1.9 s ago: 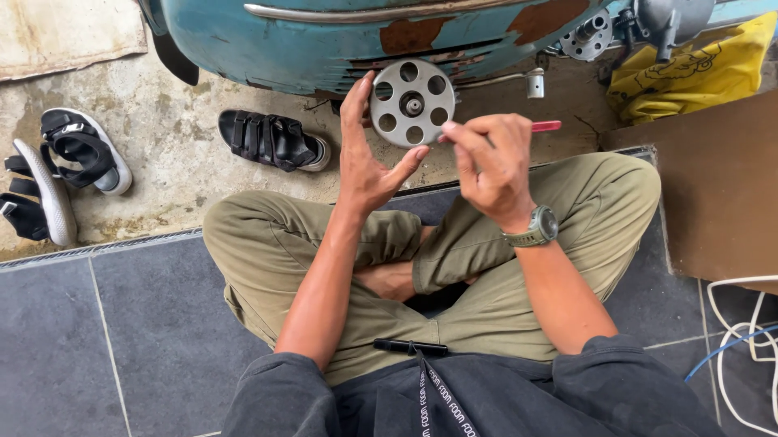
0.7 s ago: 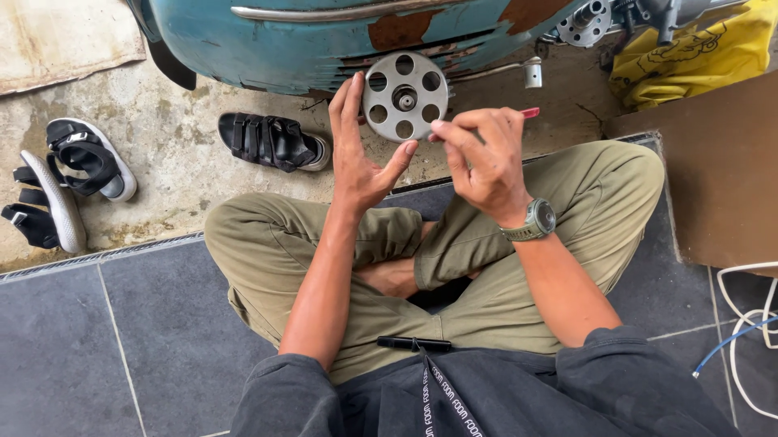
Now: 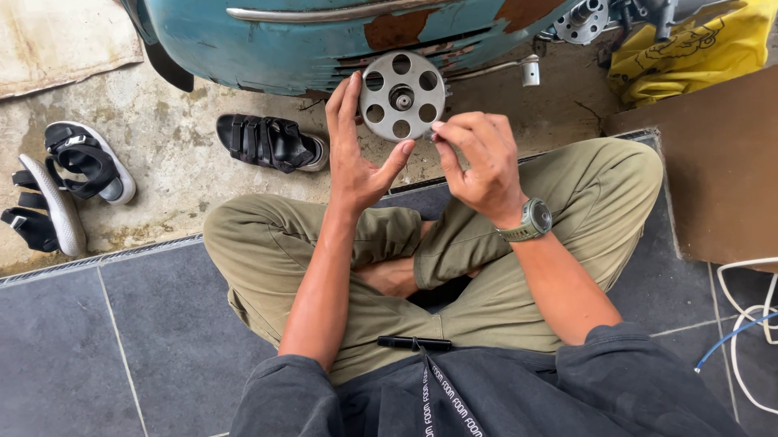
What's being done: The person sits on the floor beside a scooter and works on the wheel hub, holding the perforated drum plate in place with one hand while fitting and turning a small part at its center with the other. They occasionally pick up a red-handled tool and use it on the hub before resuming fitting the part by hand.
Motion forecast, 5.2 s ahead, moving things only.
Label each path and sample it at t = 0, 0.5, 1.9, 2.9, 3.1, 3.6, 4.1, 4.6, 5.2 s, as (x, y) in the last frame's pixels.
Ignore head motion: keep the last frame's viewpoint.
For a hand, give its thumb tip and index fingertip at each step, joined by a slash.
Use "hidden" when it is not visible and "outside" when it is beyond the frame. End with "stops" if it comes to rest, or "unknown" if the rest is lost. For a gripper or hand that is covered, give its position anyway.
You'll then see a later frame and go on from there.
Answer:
red-handled small brush: (468, 132) (467, 128) (456, 135) (449, 141) (449, 141) (475, 126) (468, 130) stops
left hand: (413, 142)/(355, 77) (413, 141)/(358, 77) (420, 144)/(360, 75) (418, 144)/(356, 79) (418, 143)/(359, 78) (413, 146)/(371, 82) stops
right hand: (437, 141)/(435, 125) (456, 133)/(457, 120) (444, 141)/(450, 131) (440, 146)/(441, 138) (438, 147)/(446, 137) (475, 130)/(480, 116) (463, 136)/(464, 122) (466, 140)/(472, 129) (460, 138)/(465, 127)

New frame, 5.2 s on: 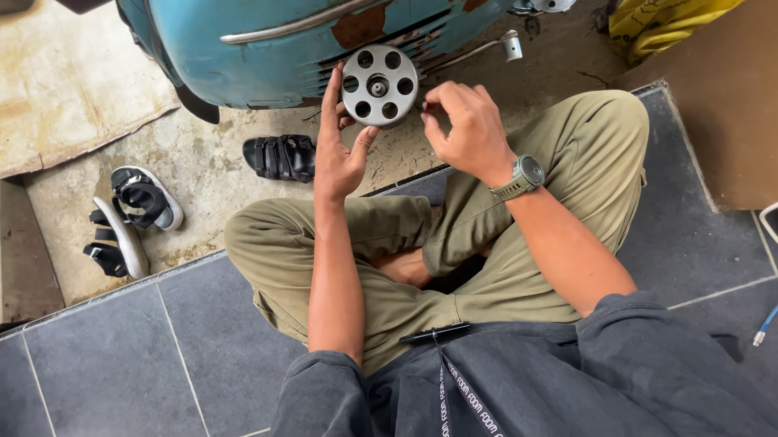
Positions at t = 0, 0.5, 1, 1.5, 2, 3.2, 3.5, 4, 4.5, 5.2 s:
left hand: (378, 131)/(338, 74) (410, 135)/(332, 74) (407, 131)/(335, 77) (403, 135)/(336, 75) (401, 137)/(338, 75) (390, 142)/(337, 76) (391, 144)/(337, 74) (389, 145)/(338, 73) (408, 132)/(335, 72) (401, 133)/(335, 74)

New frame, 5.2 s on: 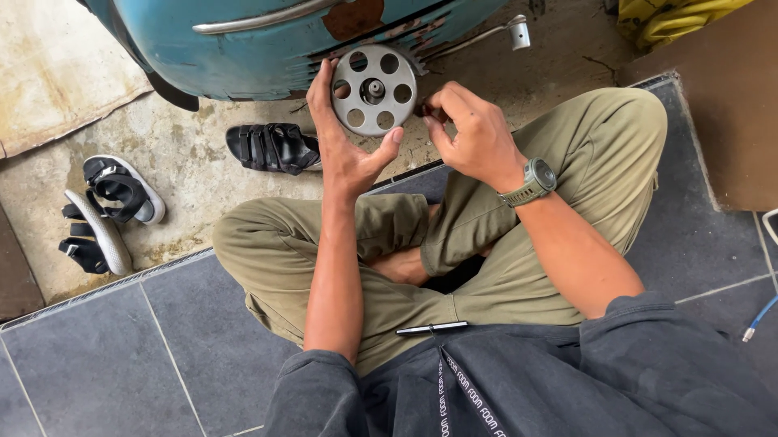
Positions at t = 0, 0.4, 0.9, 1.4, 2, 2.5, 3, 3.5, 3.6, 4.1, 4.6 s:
red-handled small brush: (432, 113) (429, 113) (428, 119) (423, 120) (424, 119) (424, 119) (429, 114) (426, 108) (425, 118) (436, 97) (432, 103)
left hand: (401, 130)/(328, 66) (400, 131)/(332, 66) (397, 134)/(333, 66) (409, 126)/(331, 65) (409, 128)/(332, 63) (407, 127)/(333, 66) (403, 129)/(336, 63) (401, 132)/(333, 62) (398, 133)/(332, 60) (408, 122)/(344, 69) (405, 120)/(346, 69)
right hand: (431, 121)/(434, 111) (430, 121)/(430, 108) (429, 125)/(430, 115) (426, 128)/(424, 114) (427, 126)/(425, 112) (425, 125)/(423, 111) (431, 124)/(431, 111) (426, 118)/(425, 101) (431, 124)/(434, 117) (436, 105)/(435, 89) (431, 110)/(430, 97)

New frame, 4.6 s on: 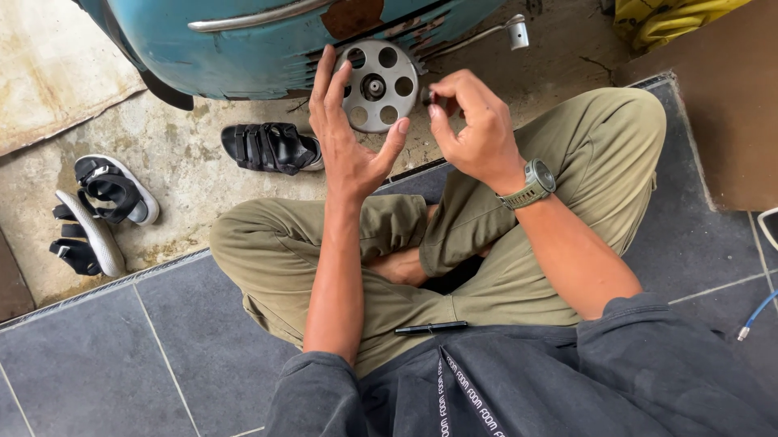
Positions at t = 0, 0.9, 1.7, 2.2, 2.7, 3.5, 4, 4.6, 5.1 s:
red-handled small brush: (436, 101) (430, 114) (428, 111) (430, 112) (433, 109) (432, 105) (427, 116) (423, 107) (430, 107)
left hand: (408, 119)/(349, 65) (402, 121)/(348, 64) (397, 123)/(369, 69) (406, 114)/(370, 71) (404, 118)/(372, 68) (399, 126)/(374, 68) stops
right hand: (436, 109)/(434, 95) (430, 122)/(435, 112) (425, 121)/(429, 105) (428, 123)/(432, 109) (434, 119)/(435, 104) (430, 117)/(432, 100) (432, 126)/(436, 112) (435, 104)/(437, 83) (434, 116)/(439, 103)

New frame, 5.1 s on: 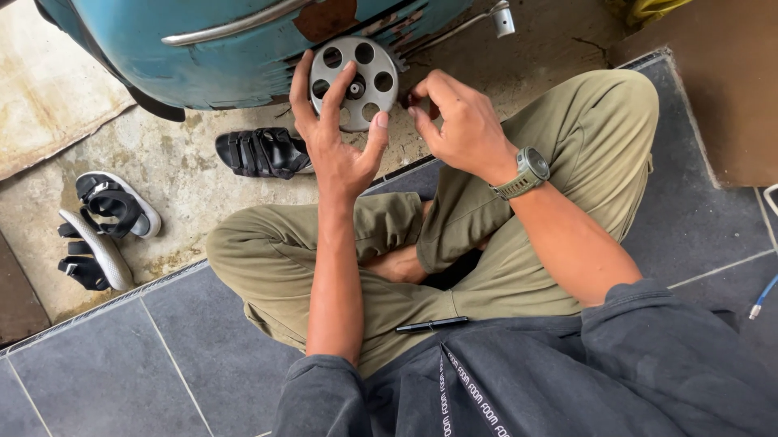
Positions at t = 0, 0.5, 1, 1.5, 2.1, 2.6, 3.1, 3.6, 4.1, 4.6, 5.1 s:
red-handled small brush: (412, 103) (411, 103) (411, 99) (406, 119) (416, 117) (405, 138) (401, 125) (399, 143) (398, 129) (407, 128) (408, 113)
left hand: (386, 120)/(356, 69) (386, 123)/(358, 70) (379, 130)/(359, 71) (378, 130)/(361, 72) (398, 110)/(364, 72) (388, 111)/(325, 69) (384, 114)/(329, 71) stops
right hand: (418, 112)/(420, 98) (411, 112)/(414, 99) (415, 110)/(415, 93) (411, 129)/(411, 114) (417, 102)/(421, 90) (408, 127)/(405, 110) (412, 110)/(417, 96) (413, 126)/(417, 115) (411, 115)/(416, 103) (411, 124)/(415, 110) (409, 123)/(413, 110)

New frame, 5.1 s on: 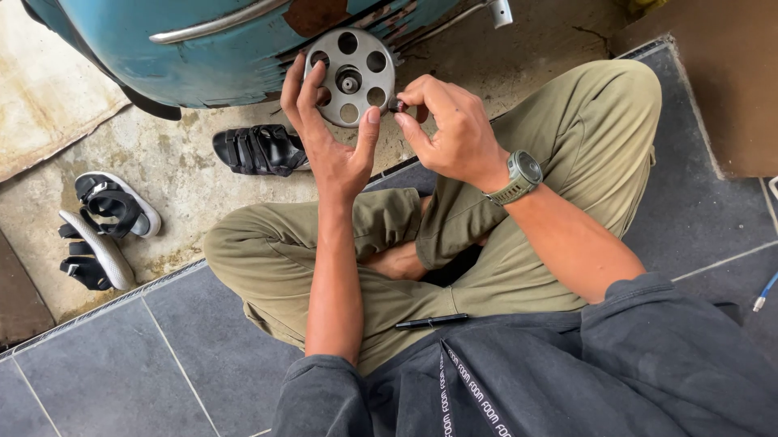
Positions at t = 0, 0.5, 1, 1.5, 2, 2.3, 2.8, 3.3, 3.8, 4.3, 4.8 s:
red-handled small brush: (402, 108) (405, 109) (400, 100) (409, 105) (414, 89) (408, 86) (413, 92) (413, 97) (408, 97) (408, 109) (403, 114)
left hand: (377, 109)/(323, 65) (373, 114)/(323, 63) (374, 116)/(321, 66) (372, 117)/(318, 64) (394, 113)/(321, 65) (394, 112)/(321, 64) (392, 112)/(324, 64) (386, 116)/(317, 67) (385, 117)/(318, 64) (373, 125)/(309, 66) (372, 126)/(308, 70)
right hand: (403, 118)/(408, 104) (411, 120)/(413, 105) (398, 111)/(403, 97) (413, 114)/(418, 108) (415, 93)/(411, 76) (411, 95)/(410, 79) (420, 100)/(419, 86) (417, 103)/(413, 88) (410, 107)/(407, 91) (415, 117)/(416, 102) (407, 123)/(410, 112)

